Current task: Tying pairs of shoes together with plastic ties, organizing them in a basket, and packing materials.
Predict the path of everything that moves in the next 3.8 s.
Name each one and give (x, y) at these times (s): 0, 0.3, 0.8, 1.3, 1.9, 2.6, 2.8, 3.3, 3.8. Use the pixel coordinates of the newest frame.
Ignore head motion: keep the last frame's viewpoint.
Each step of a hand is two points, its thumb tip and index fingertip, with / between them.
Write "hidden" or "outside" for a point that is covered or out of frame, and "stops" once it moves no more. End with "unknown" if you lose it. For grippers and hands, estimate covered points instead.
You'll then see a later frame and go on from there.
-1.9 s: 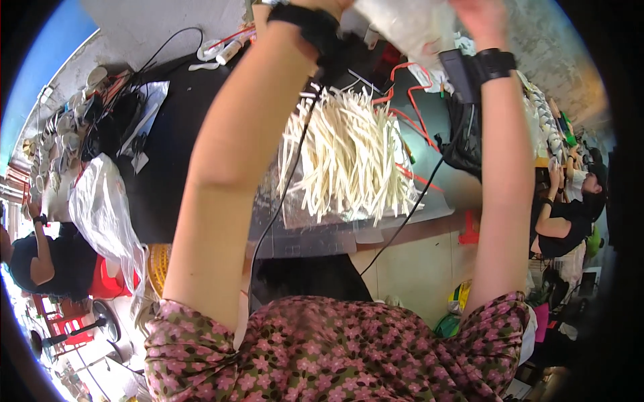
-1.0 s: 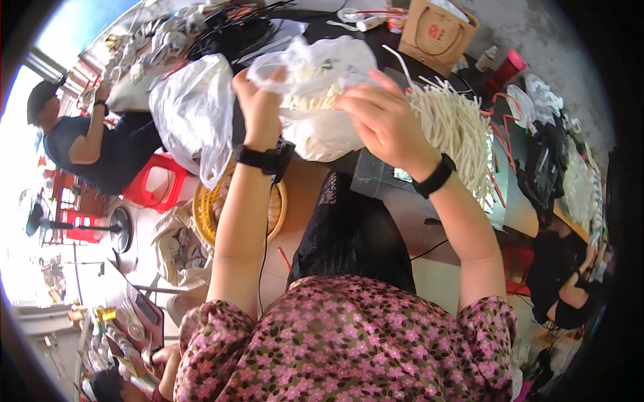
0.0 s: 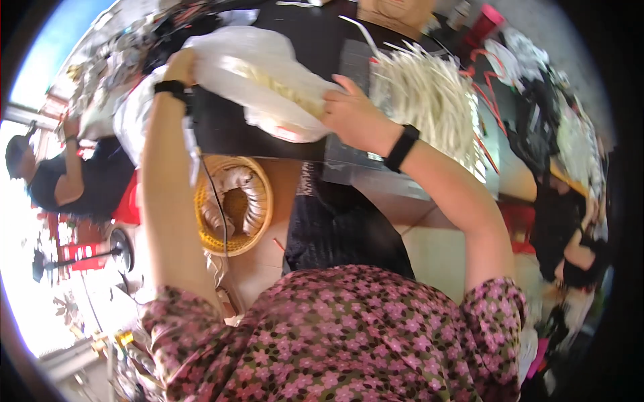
white plastic bag with red stamp: (267, 85) (288, 74) stops
bundle of cream-white ties: (428, 100) (428, 100) (414, 96) (401, 98) (397, 93) stops
long red plastic strip: (485, 85) (485, 85) (485, 85) (485, 85) (467, 86) (469, 72) (464, 76) (496, 74) (491, 69)
left hand: (211, 55)/(213, 52) (298, 55)/(290, 9) (404, 128)/(389, 98) (400, 124)/(391, 92) (434, 167)/(445, 148) (456, 105)/(461, 114) (452, 114)/(454, 116) (461, 160)/(460, 145) (460, 126)/(461, 122)
right hand: (344, 123)/(333, 119) (431, 135)/(446, 103) (412, 103)/(438, 95) (410, 109)/(425, 89) (454, 154)/(459, 153) (478, 127)/(476, 126) (468, 139)/(468, 139) (525, 140)/(523, 141) (541, 138)/(541, 141)

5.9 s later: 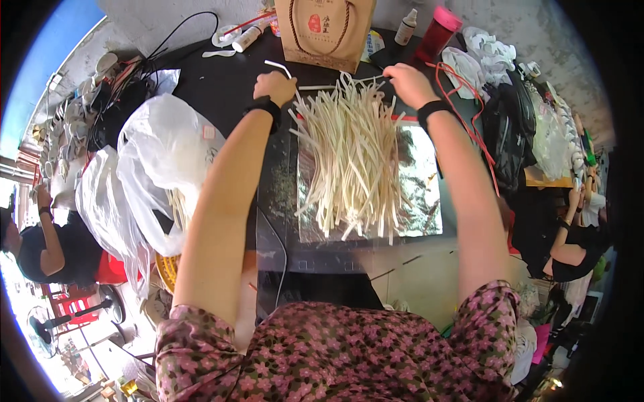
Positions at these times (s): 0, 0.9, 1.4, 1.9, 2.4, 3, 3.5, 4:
bundle of cream-white ties: (350, 156) (350, 156) (347, 155) (359, 148) (402, 152) (405, 155) stops
single bent white tie: (282, 68) (320, 91) hidden hidden hidden hidden hidden hidden
left hand: (298, 81)/(283, 81) (304, 72)/(298, 72) (348, 142)/(337, 149) (331, 122)/(372, 132) (383, 135)/(386, 134) (362, 117)/(348, 108) (366, 146)/(352, 134) (333, 160)/(340, 155)
right hand: (398, 81)/(390, 76) (430, 139)/(432, 138) (353, 146)/(379, 128) (351, 143)/(358, 124) (404, 144)/(396, 138) (403, 148)/(395, 151) (400, 147)/(392, 147) (404, 146)/(394, 143)

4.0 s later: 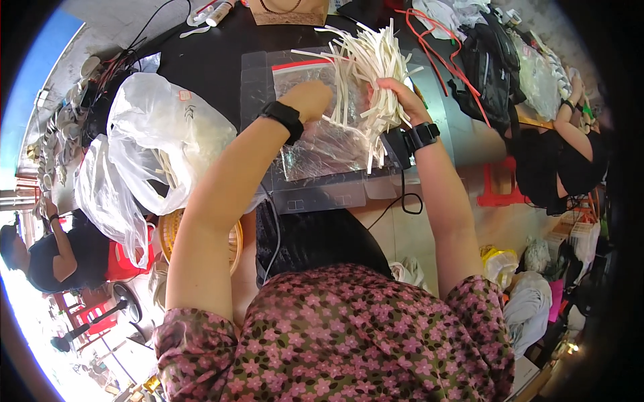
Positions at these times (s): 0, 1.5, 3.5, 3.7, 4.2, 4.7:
white plastic bag with red stamp: (166, 141) (166, 141) (166, 141) (163, 153) (185, 158) (154, 150)
bundle of cream-white ties: (380, 88) (399, 83) outside (117, 86) (148, 126) (162, 123)
left hand: (313, 108)/(319, 103) (342, 81)/(326, 76) (126, 1)/outside (123, 154)/(107, 141) (139, 158)/(130, 134) (116, 165)/(93, 147)
right hand: (379, 82)/(369, 82) (401, 73)/(385, 74) outside (101, 42)/(97, 57) (154, 137)/(148, 112) (184, 123)/(176, 117)

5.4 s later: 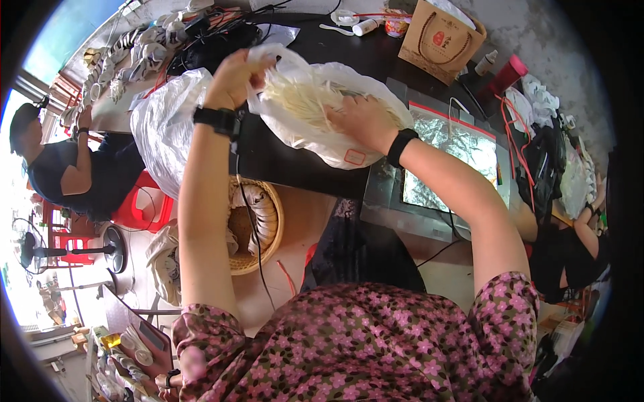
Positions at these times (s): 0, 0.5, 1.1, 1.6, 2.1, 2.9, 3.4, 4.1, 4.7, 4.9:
white plastic bag with red stamp: (322, 113) (339, 90) (327, 95) (332, 83) (328, 89) (319, 93) (298, 91) (337, 136) (337, 115) (337, 129)
bundle of cream-white ties: (310, 103) (323, 81) (317, 94) (331, 90) (331, 90) (332, 108) hidden hidden hidden hidden
single curved white tie: (453, 103) (453, 103) (453, 103) (446, 101) (432, 56) hidden hidden hidden hidden hidden
left hand: (271, 54)/(268, 58) (321, 36)/outside (346, 146)/(345, 143) (341, 145)/(343, 138) (327, 157)/(335, 149) (329, 162)/(333, 153) (226, 84)/(232, 88) (333, 67)/(334, 37) (315, 35)/(318, 50) (302, 45)/(311, 49)
right hand: (347, 116)/(335, 106) (337, 87)/(345, 85) (320, 78)/(329, 72) (443, 112)/(453, 108) (430, 71)/(405, 54) (334, 63)/(333, 52) outside (313, 67)/(319, 58) (335, 39)/(339, 38) (309, 83)/(322, 76)

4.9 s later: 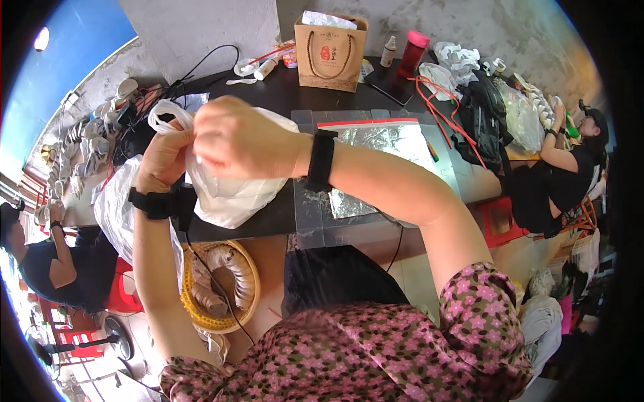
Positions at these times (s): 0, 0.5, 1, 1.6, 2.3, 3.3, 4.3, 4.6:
white plastic bag with red stamp: (236, 183) (241, 177) (255, 161) (250, 162) (184, 105) (176, 109) stops
long red plastic strip: (443, 111) (443, 111) (443, 111) (443, 111) (443, 111) (430, 97) (436, 210) (405, 216)
left hand: (195, 121)/(204, 121) (213, 140)/(212, 129) (216, 171)/(217, 158) (224, 152)/(224, 145) (189, 109)/(163, 92) (255, 209)/(252, 194) (409, 237)/(405, 250) (363, 181)/(382, 186)
right hand: (204, 154)/(212, 144) (205, 118)/(197, 123) (262, 85)/(255, 81) (270, 190)/(256, 179) (438, 210)/(434, 202) (448, 124)/(449, 119) (444, 152)/(443, 144) (390, 204)/(377, 204)

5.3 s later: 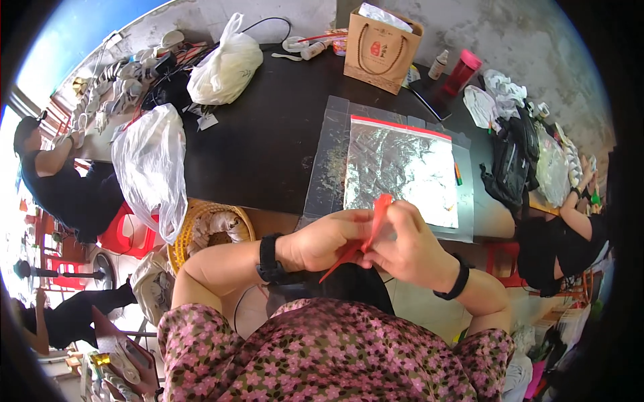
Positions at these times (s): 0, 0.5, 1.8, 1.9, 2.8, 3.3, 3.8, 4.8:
long red plastic strip: (374, 223) (292, 100) (293, 37) stops
left hand: (378, 220)/(392, 225) (289, 110)/(300, 107) (272, 71)/(273, 57) (275, 86)/(275, 73) unknown
right hand: (373, 251)/(375, 239) (419, 246)/(414, 224) (440, 252)/(445, 241) (443, 266)/(448, 256) unknown

